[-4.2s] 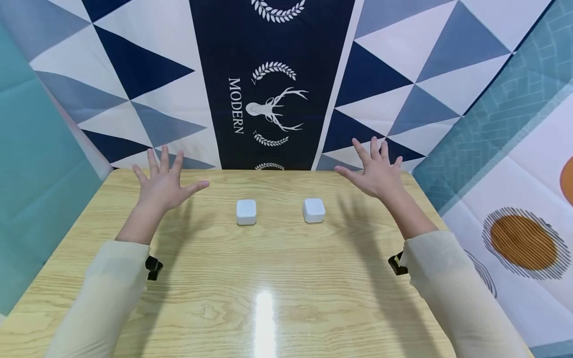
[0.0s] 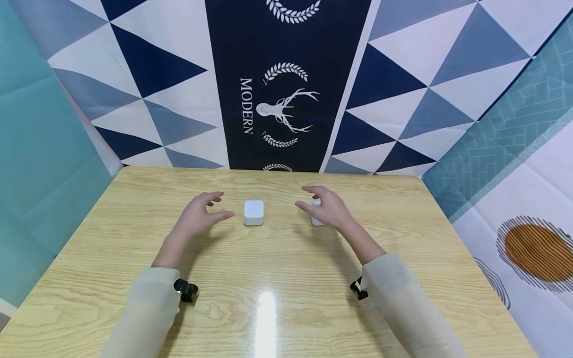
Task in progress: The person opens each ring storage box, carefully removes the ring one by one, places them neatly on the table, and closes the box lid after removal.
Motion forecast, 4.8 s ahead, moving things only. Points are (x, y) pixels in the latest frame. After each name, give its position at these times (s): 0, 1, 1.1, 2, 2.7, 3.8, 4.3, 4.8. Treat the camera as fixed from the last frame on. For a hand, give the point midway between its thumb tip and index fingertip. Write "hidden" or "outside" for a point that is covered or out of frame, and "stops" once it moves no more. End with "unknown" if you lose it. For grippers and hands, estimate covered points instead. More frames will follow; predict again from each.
left hand: (237, 202) (245, 207) (245, 207) (249, 210) (254, 212) (256, 213) stops
right hand: (308, 195) (297, 202) (295, 202) (287, 205) (282, 209) (274, 211) stops

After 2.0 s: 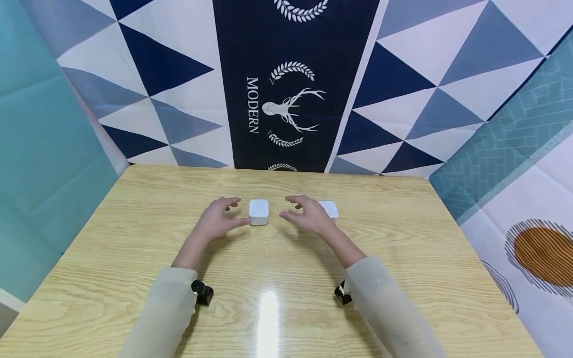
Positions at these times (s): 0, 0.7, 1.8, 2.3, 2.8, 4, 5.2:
left hand: (254, 209) (259, 212) (261, 213) (262, 214) stops
right hand: (292, 205) (287, 209) (279, 210) (277, 211) (275, 211) (271, 211) (270, 211)

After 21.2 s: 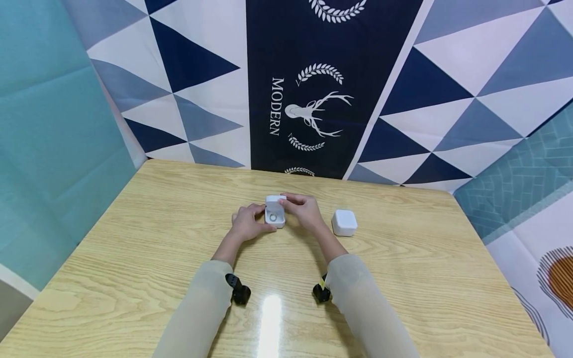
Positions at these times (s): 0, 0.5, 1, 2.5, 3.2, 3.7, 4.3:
right hand: (289, 198) (290, 198) (290, 198) (293, 197) (299, 199) (300, 203) (295, 209)

